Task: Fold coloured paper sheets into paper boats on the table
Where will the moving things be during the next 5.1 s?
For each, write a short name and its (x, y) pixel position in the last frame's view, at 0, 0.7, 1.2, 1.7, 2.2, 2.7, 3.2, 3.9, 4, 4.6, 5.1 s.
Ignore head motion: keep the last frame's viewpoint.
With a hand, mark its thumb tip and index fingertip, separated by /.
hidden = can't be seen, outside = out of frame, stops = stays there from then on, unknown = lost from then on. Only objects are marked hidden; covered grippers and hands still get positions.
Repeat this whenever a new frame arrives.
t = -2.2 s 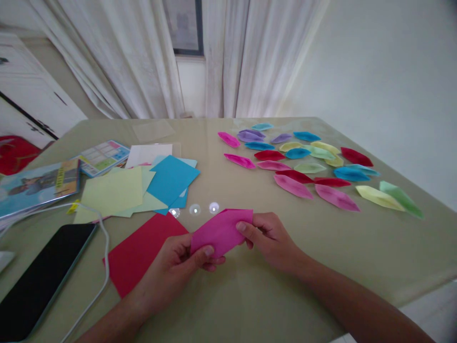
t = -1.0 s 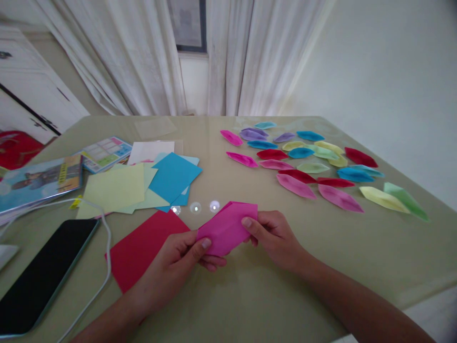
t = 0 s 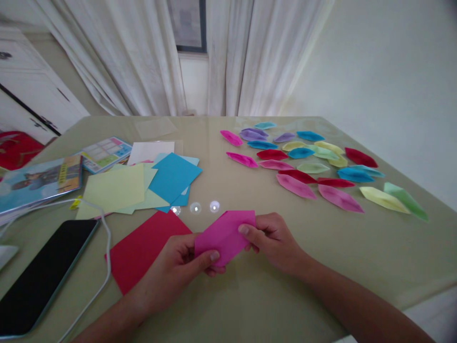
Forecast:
magenta paper boat: (225, 237) (227, 238) (226, 233) (224, 233) (227, 237) (224, 226) (225, 213) (224, 211) (223, 212) (219, 220) (217, 220)
left hand: (224, 255)/(222, 264) (222, 251)/(217, 259) (220, 248)/(216, 246) (209, 231)/(208, 254) (215, 241)/(215, 254) (204, 225)/(209, 230) (195, 230)/(197, 209) (196, 228)/(203, 222) (195, 228)/(202, 224) (195, 226)/(199, 220) (194, 226)/(198, 226)
right hand: (239, 225)/(250, 249) (252, 214)/(264, 243) (234, 234)/(244, 242) (238, 222)/(249, 249) (242, 217)/(256, 240) (236, 224)/(250, 246) (240, 214)/(239, 206) (244, 219)/(242, 211) (243, 220)/(239, 218) (241, 222)/(229, 220) (238, 223)/(230, 230)

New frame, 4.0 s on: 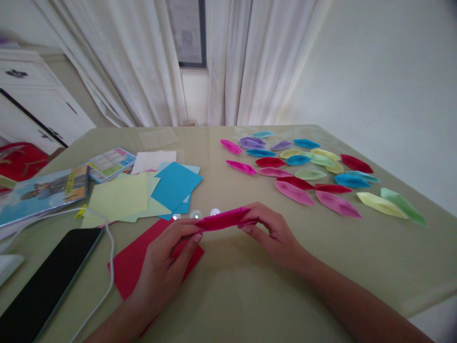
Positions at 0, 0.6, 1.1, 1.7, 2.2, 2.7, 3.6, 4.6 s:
magenta paper boat: (224, 219) (220, 227) stops
left hand: (197, 235)/(203, 231) (197, 233)/(200, 227) (196, 233)/(200, 233) (207, 246)/(211, 233) (200, 240)/(212, 229) (199, 241)/(208, 236) (201, 242)/(209, 241) (202, 240)/(207, 242)
right hand: (243, 226)/(239, 225) (241, 229)/(230, 227) (238, 230)/(231, 237) (237, 226)/(235, 224) (235, 239)/(230, 227) (233, 244)/(230, 232) (237, 238)/(236, 240) (242, 227)/(240, 236)

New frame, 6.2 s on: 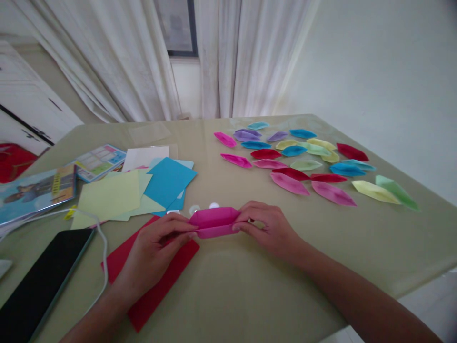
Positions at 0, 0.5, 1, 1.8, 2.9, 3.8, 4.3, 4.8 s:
magenta paper boat: (215, 222) (217, 231) (216, 234) (212, 219) (220, 239) (214, 227) stops
left hand: (194, 232)/(197, 230) (203, 240)/(207, 245) (210, 250)/(207, 255) (202, 236)/(203, 242) (195, 235)/(195, 210) (194, 233)/(205, 226) (202, 241)/(211, 229) (200, 237)/(208, 231)
right hand: (234, 225)/(234, 228) (229, 232)/(229, 236) (227, 244)/(235, 244) (231, 227)/(232, 220) (241, 252)/(235, 249) (232, 227)/(224, 230) (232, 224)/(220, 220) (231, 230)/(222, 228)

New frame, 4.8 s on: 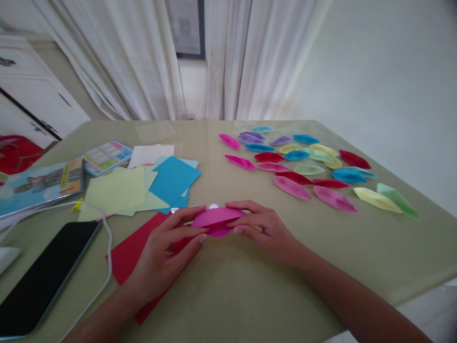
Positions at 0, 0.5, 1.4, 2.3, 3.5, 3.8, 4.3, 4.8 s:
magenta paper boat: (218, 222) (218, 225) (221, 228) (220, 229) (217, 231) (217, 228) (218, 232) (220, 234)
left hand: (203, 235)/(212, 229) (200, 234)/(207, 226) (202, 235)/(211, 228) (196, 237)/(211, 233) (200, 237)/(210, 233) (202, 235)/(208, 230) (204, 239)/(209, 243) (208, 243)/(212, 244)
right hand: (234, 229)/(226, 227) (234, 225)/(225, 223) (229, 230)/(227, 224) (229, 237)/(225, 230) (230, 233)/(225, 232) (234, 227)/(228, 231) (230, 234)/(226, 239) (230, 237)/(227, 241)

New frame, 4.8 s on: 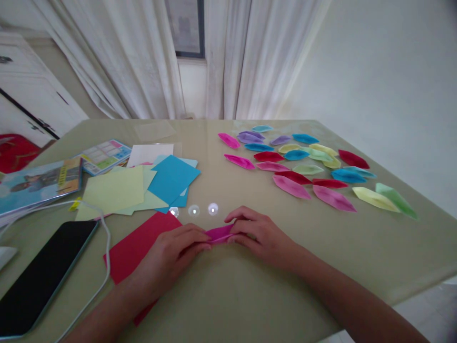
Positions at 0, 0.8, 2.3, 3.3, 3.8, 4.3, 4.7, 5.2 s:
magenta paper boat: (219, 233) (220, 236) (218, 233) (221, 250) stops
left hand: (207, 242)/(211, 243) (207, 243)/(211, 245) (198, 229)/(194, 243) (184, 251)/(187, 256) (190, 262)/(190, 250) stops
right hand: (230, 237)/(226, 241) (228, 241)/(228, 240) (241, 220)/(245, 229) (252, 228)/(254, 233) stops

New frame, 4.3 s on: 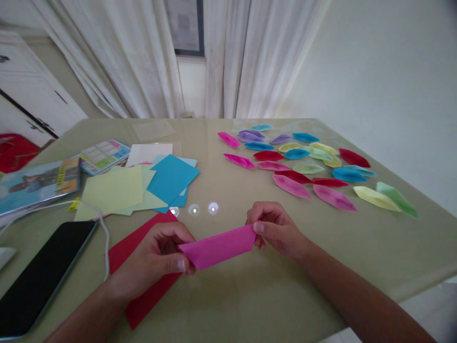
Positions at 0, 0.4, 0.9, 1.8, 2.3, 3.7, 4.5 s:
magenta paper boat: (218, 248) (218, 248) (218, 249) (218, 249) (220, 231) (216, 232) (237, 159)
left hand: (188, 263)/(190, 251) (188, 263)/(188, 252) (188, 263)/(188, 252) (186, 263)/(190, 252) (197, 237)/(208, 233) (193, 236)/(206, 233) (200, 231)/(211, 214)
right hand: (251, 226)/(254, 231) (251, 226)/(254, 231) (252, 227)/(254, 231) (252, 228)/(254, 232) (233, 239)/(234, 239) (238, 233)/(230, 233) (246, 173)/(246, 161)

